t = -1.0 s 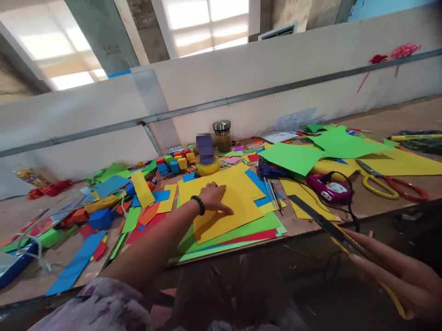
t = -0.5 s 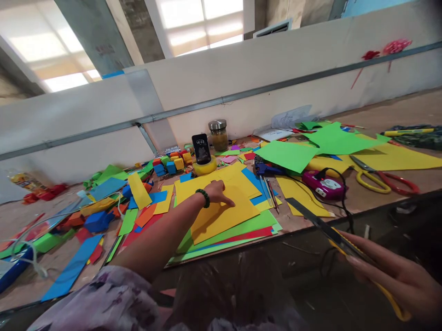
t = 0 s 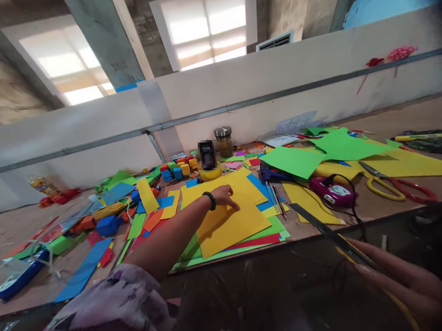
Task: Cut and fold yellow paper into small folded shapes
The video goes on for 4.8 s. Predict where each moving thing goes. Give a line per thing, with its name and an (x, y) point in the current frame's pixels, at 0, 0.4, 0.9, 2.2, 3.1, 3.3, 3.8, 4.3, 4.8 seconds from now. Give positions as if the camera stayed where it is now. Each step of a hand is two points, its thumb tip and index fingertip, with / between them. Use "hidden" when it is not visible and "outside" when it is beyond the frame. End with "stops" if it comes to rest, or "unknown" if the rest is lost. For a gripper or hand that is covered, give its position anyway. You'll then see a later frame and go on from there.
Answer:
yellow utility knife: (345, 246) (333, 246) (314, 251) (310, 256) (304, 259) (303, 260) (297, 264) (292, 267) (290, 269)
yellow paper sheet: (229, 219) (231, 230) (231, 232) hidden hidden hidden (230, 231) (233, 231) (236, 231)
left hand: (239, 210)/(233, 195) (241, 210)/(235, 205) (243, 212)/(241, 202) unknown
right hand: (352, 266)/(336, 242) (336, 253)/(326, 238) (310, 251)/(301, 243) (314, 252)/(306, 249) (310, 258)/(302, 254) (308, 259)/(299, 255) (300, 262)/(294, 257) (293, 266)/(287, 261) (295, 267)/(291, 262)

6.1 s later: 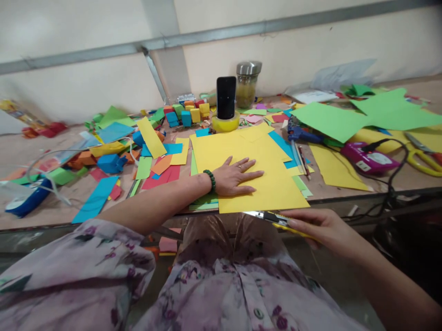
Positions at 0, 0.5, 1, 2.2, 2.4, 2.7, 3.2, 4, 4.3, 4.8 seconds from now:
yellow utility knife: (280, 222) (262, 221) (352, 163) (309, 147) stops
yellow paper sheet: hidden hidden (253, 186) (247, 186) (251, 185) (251, 183) (254, 191) (244, 175) (253, 163) (245, 178)
yellow paper half-sheet: hidden hidden hidden (239, 170) (226, 158) (214, 154) (209, 150) stops
right hand: (288, 223)/(279, 219) (268, 224)/(260, 220) (361, 175)/(346, 165) (272, 207)/(266, 198) (272, 206)/(271, 194) (246, 212)/(236, 202) (273, 204)/(274, 204) (278, 186)/(263, 180) (290, 161)/(288, 158) (269, 167)/(271, 157)

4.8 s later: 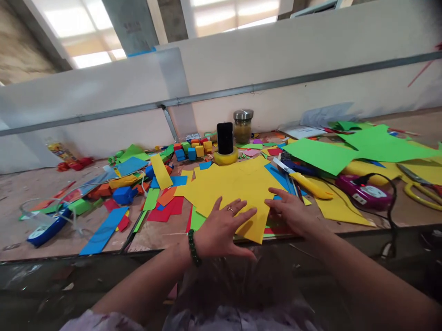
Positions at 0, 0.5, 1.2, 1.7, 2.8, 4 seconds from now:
yellow paper sheet: (242, 210) (246, 200) (244, 196) (239, 190) (239, 204) (234, 167)
left hand: (251, 248)/(255, 209) (240, 202)/(231, 211) (237, 199)/(223, 201) (232, 183)/(222, 161) (237, 190)/(235, 192) (217, 170)/(217, 174)
right hand: (264, 200)/(266, 189) (266, 204)/(269, 205) (242, 193)/(249, 188) (239, 186)/(253, 187) (238, 195)/(251, 197) (254, 161)/(251, 153)

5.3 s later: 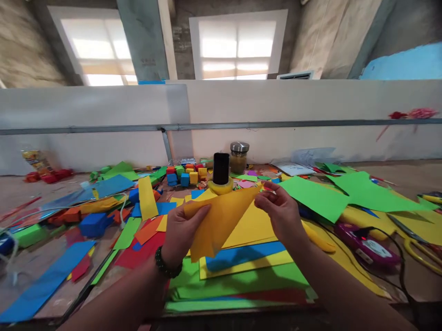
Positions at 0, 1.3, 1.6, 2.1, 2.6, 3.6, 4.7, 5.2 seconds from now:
yellow paper sheet: (221, 219) (228, 223) (230, 235) (222, 246) (223, 243) (218, 231) (219, 221) (220, 218)
left hand: (212, 207)/(210, 207) (213, 210)/(216, 196) (243, 231)/(230, 231) (229, 235)/(225, 236) (230, 233)/(225, 221) (219, 217)/(204, 221) (216, 209)/(207, 214) (215, 209)/(209, 214)
right hand: (256, 197)/(263, 184) (254, 197)/(257, 178) (257, 197)/(257, 177) (238, 192)/(238, 198) (237, 193)/(241, 198) (244, 190)/(246, 181) (251, 186)/(258, 175) (254, 185)/(262, 174)

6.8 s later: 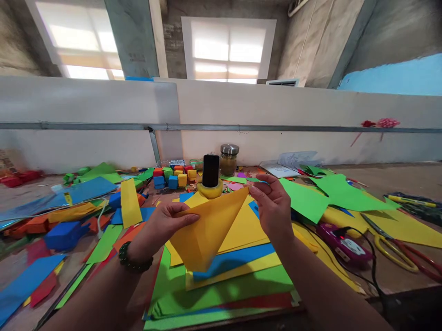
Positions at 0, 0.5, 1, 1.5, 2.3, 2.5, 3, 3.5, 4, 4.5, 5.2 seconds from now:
yellow paper sheet: (206, 227) (205, 232) (203, 231) (205, 234) (203, 222) (201, 219) (200, 214) (200, 227) (198, 242) (201, 244) (206, 236)
left hand: (200, 217)/(193, 221) (198, 218)/(195, 217) (200, 217)/(190, 221) (201, 220)/(191, 224) (199, 209)/(191, 214) (197, 208)/(189, 213) (193, 206)/(187, 209) (196, 209)/(185, 214) (194, 227)/(188, 229) (196, 233)/(207, 231) (195, 257)/(213, 255)
right hand: (250, 187)/(257, 178) (247, 186)/(256, 177) (246, 187)/(255, 176) (248, 189)/(255, 173) (208, 216)/(212, 206) (208, 216)/(211, 204) (210, 215)/(215, 203) (227, 190)/(226, 195) (211, 232)/(212, 230) (213, 231)/(210, 212) (218, 223)/(221, 194)

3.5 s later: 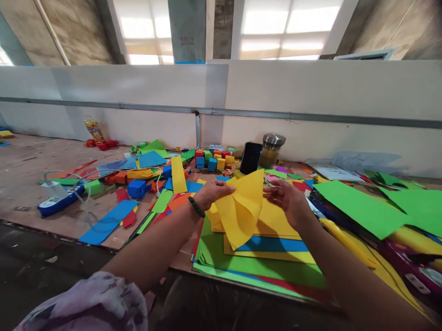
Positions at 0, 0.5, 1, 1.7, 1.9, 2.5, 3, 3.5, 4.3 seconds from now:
yellow paper sheet: (242, 207) (234, 221) (236, 224) (241, 218) (241, 217) (238, 214) (233, 213) (237, 212) (232, 212)
left hand: (241, 190)/(228, 193) (231, 207)/(226, 207) (233, 213)/(244, 214) (232, 232)/(248, 235) (235, 234)/(248, 236) (230, 252)/(243, 253) (225, 263)/(245, 254) (226, 262)/(246, 254) (227, 265)/(246, 262)
right hand: (277, 179)/(272, 184) (247, 216)/(249, 215) (249, 216)/(246, 198) (254, 210)/(260, 184) (259, 202)/(266, 181) (260, 200)/(269, 184) (245, 232)/(248, 223) (255, 210)/(261, 208) (243, 213)/(247, 200)

